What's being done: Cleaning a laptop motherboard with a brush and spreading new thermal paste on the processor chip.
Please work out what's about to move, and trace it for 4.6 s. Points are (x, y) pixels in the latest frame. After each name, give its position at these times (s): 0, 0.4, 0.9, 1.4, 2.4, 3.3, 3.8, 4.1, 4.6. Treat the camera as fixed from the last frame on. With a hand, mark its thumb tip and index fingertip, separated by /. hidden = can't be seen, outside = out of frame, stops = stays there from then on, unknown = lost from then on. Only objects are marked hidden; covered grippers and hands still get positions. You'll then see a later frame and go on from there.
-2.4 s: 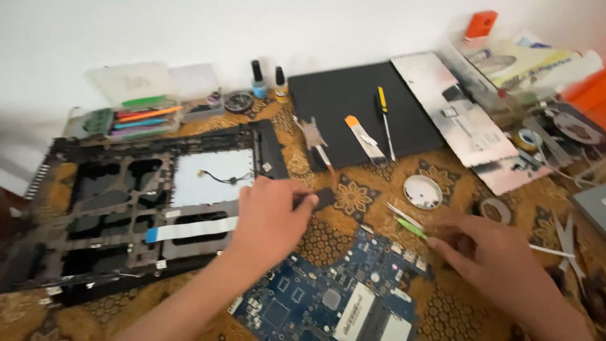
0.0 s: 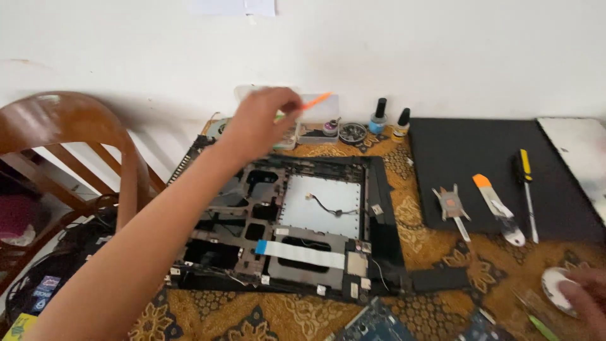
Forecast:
orange plastic spudger: (305, 106) (458, 295) (533, 311) outside outside outside outside outside outside
left hand: (299, 114)/(301, 113) (457, 293)/(458, 297) outside/(439, 316) outside outside outside outside outside unknown
right hand: (564, 284)/(562, 277) (464, 323)/(443, 283) (492, 334)/(483, 330) outside outside outside outside outside outside

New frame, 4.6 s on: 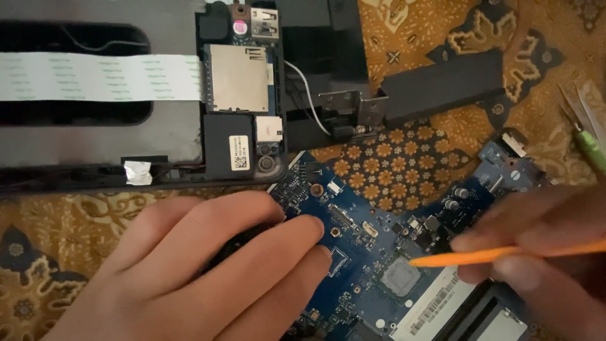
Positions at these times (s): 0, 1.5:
orange plastic spudger: (535, 251) (530, 267)
right hand: (507, 264)/(505, 213) (489, 263)/(510, 227)

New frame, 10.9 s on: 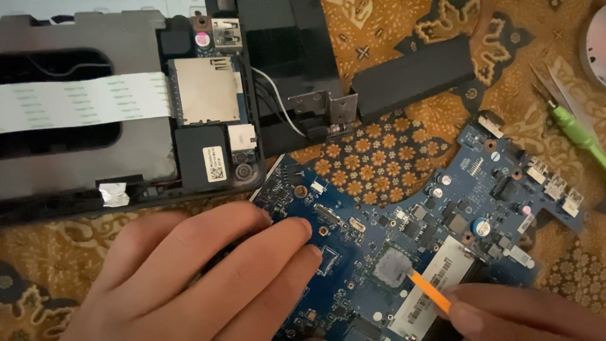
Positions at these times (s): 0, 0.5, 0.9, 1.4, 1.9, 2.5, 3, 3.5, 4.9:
orange plastic spudger: hidden (468, 315) (484, 311) (518, 301) (520, 244) (519, 212) (516, 216) (519, 221) (508, 231)
left hand: (289, 328)/(327, 274) (292, 330)/(326, 270) (290, 330)/(323, 275) outside/(312, 278) outside/(310, 274) outside/(307, 279) outside/(308, 278) outside/(308, 279) (283, 331)/(317, 275)

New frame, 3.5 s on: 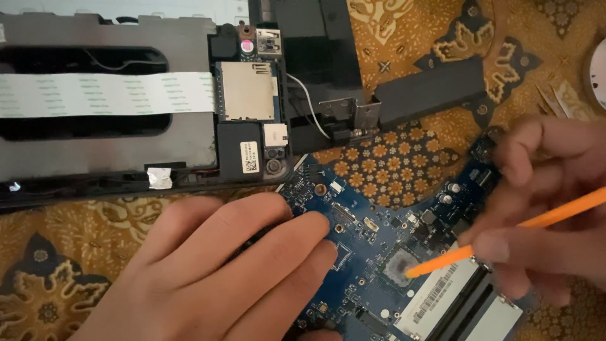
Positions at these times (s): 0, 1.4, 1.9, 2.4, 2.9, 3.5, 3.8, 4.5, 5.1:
orange plastic spudger: (528, 225) (518, 234) (509, 179) (505, 180) (505, 163) (508, 148) (505, 144) (512, 161) (510, 178)
left hand: outside/(336, 261) (305, 311)/(342, 259) (307, 337)/(336, 265) (305, 333)/(337, 267) outside/(338, 261) outside/(339, 262) outside/(337, 261) outside/(341, 260) outside/(340, 260)
right hand: (473, 232)/(505, 188) (538, 231)/(493, 214) (482, 198)/(443, 197) (471, 198)/(437, 206) (443, 215)/(419, 229) (450, 211)/(410, 217) (459, 207)/(415, 207) (468, 208)/(424, 221) (470, 222)/(424, 224)

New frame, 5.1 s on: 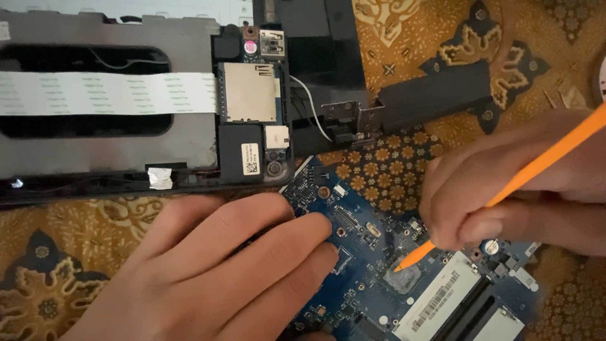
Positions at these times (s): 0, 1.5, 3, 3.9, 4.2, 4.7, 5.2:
orange plastic spudger: (516, 183) (517, 172) (465, 175) (466, 184) (466, 191) (487, 185) (541, 225)
right hand: (473, 227)/(425, 228) (465, 235)/(410, 236) (431, 245)/(396, 260) (429, 247)/(405, 268) (424, 250)/(415, 274) (443, 250)/(419, 272) (495, 243)/(452, 239)

